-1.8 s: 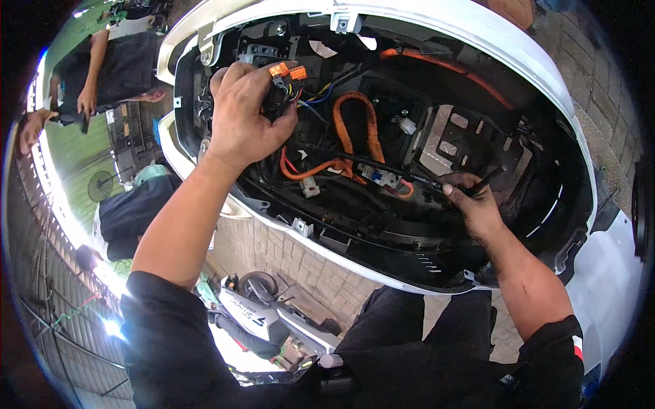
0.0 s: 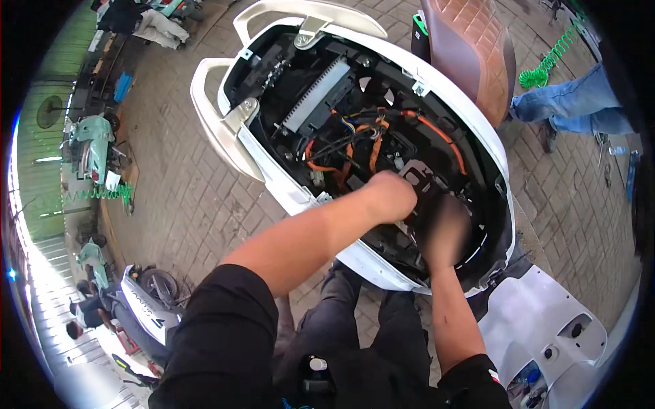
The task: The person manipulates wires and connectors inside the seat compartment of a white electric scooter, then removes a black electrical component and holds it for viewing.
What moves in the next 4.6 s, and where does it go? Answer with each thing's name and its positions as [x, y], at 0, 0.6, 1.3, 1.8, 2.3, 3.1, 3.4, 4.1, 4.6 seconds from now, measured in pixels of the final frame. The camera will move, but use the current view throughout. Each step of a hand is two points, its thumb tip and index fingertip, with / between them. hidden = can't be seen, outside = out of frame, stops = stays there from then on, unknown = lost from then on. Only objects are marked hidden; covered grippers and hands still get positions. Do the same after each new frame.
orange cable with white connector block: [346, 172] [346, 172] [368, 164] [370, 195] [374, 201] [377, 198] stops
left hand: [396, 205]/[397, 203] [403, 187]/[402, 185] [399, 189]/[406, 186] [384, 181]/[384, 180] [380, 188]/[387, 184] [389, 184]/[394, 177] [379, 183]/[387, 177] [383, 188]/[381, 176] [384, 187]/[384, 177]
right hand: [436, 223]/[447, 195] [443, 235]/[437, 237] [421, 193]/[401, 198] [423, 190]/[407, 186] [409, 183]/[399, 186] [413, 179]/[393, 188] [404, 177]/[392, 182] [410, 178]/[392, 182] [410, 179]/[399, 177]

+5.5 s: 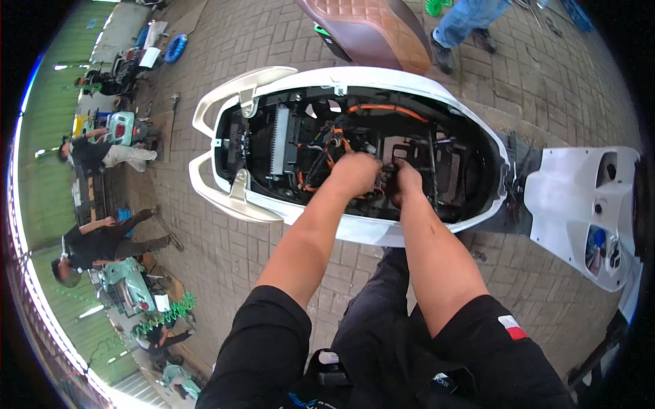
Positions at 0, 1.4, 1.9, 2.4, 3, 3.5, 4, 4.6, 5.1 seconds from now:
black T-handle socket wrench: [433, 169] [501, 214] [496, 304] [480, 255] [517, 184] [523, 185] [514, 182] [501, 195] hidden
long black T-handle socket wrench: hidden [493, 174] [493, 174] [493, 174] [493, 174] [493, 174] [493, 174] [493, 174] [506, 185]
orange cable with white connector block: [381, 184] [357, 186] stops
left hand: [368, 174]/[372, 170] [470, 177]/[471, 159] [489, 220]/[486, 214] [458, 255]/[458, 249] [414, 296]/[406, 286] [365, 238]/[355, 230] [323, 188]/[309, 180] [312, 191]/[304, 176] [318, 196]/[309, 185]
right hand: [393, 158]/[387, 161] [533, 218]/[528, 225] [516, 301]/[513, 304] [499, 241]/[497, 244] [498, 184]/[492, 184] [527, 180]/[527, 178] [515, 190]/[515, 185] [501, 212]/[512, 202] [505, 196]/[511, 188]

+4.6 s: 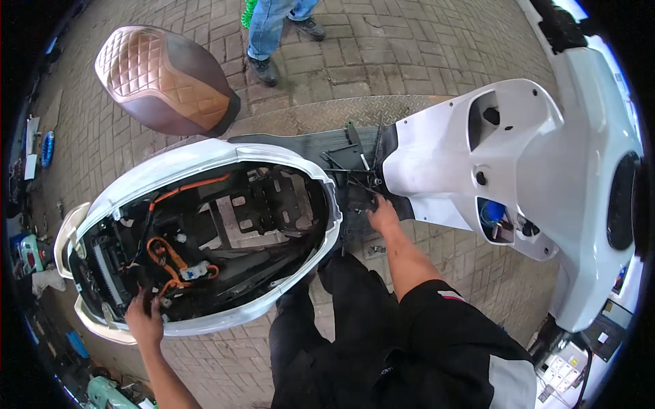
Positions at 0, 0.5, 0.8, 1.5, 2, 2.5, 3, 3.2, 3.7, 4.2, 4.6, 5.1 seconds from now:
long black T-handle socket wrench: [350, 171] [367, 177] [375, 171] [400, 171] [404, 206] [422, 229] [298, 228] [227, 241] [197, 252] [196, 260] [193, 264] [203, 264]
left hand: [154, 301]/[144, 289] [162, 303]/[151, 296] [165, 297]/[154, 295] [169, 285]/[164, 271] [165, 282]/[162, 269] [172, 285]/[173, 270] [202, 296]/[193, 275] [205, 292]/[196, 277] [206, 299]/[197, 285] [205, 300]/[194, 290] [205, 299]/[194, 287] [192, 299]/[183, 295]
right hand: [368, 211]/[379, 194] [369, 191]/[373, 178] [379, 186]/[383, 177] [425, 182]/[429, 182] [439, 217]/[442, 214] [462, 238]/[466, 236] [371, 271]/[376, 267] [269, 257]/[279, 246] [217, 244]/[225, 236] [220, 255]/[226, 250] [216, 260]/[217, 250] [221, 267]/[225, 253]

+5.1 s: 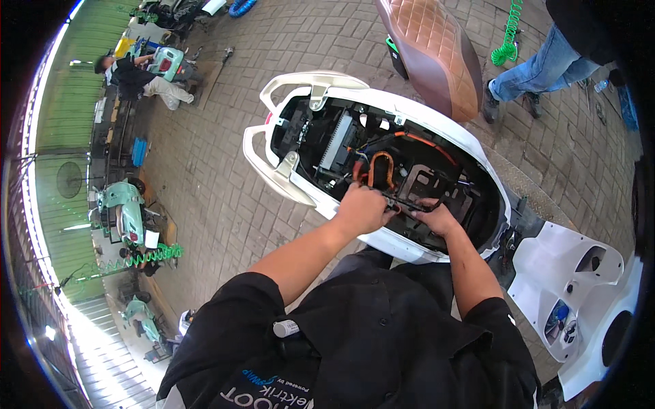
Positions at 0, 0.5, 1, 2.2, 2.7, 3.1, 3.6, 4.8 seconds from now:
long black T-handle socket wrench: [394, 199] [376, 203] [369, 204] [381, 192] [404, 184] [381, 184] [381, 186] [374, 183]
left hand: [393, 216]/[381, 207] [452, 214]/[445, 218] [443, 248]/[435, 249] [313, 173]/[316, 168] [319, 169]/[324, 166] stops
right hand: [411, 213]/[416, 207] [407, 234]/[405, 218] [411, 227]/[412, 222] [430, 220]/[437, 218] [440, 207]/[444, 196] [446, 189]/[444, 184] [440, 190]/[435, 188] [422, 185]/[417, 185]

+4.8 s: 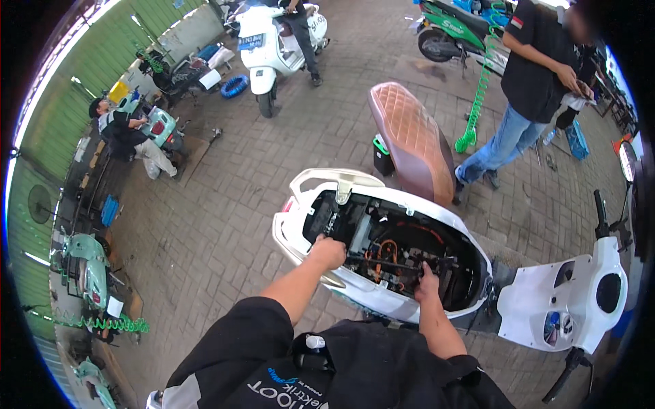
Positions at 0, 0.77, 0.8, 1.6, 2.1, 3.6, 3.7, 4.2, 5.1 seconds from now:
long black T-handle socket wrench: [387, 264] [390, 262] [386, 264] [381, 263] [381, 261] [371, 260] [369, 255] [372, 265] [393, 264]
right hand: [426, 261]/[421, 262] [427, 257]/[421, 263] [425, 257]/[419, 265] [418, 257]/[411, 257] [415, 261]/[410, 264] [402, 250]/[393, 259] [396, 254]/[395, 263] [393, 276]/[394, 276] [424, 266]/[425, 261]

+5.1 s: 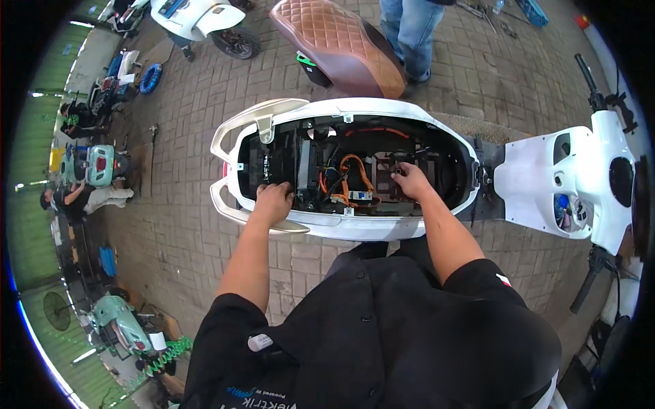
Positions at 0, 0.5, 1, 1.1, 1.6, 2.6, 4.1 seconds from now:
long black T-handle socket wrench: [353, 184] [315, 191] [309, 195] [309, 195] [307, 197] [308, 197] [313, 193]
right hand: [389, 173]/[389, 167] [329, 193]/[333, 186] [317, 200]/[319, 195] [318, 203]/[317, 196] [316, 204]/[315, 195] [314, 205]/[313, 195] [319, 202]/[317, 193]

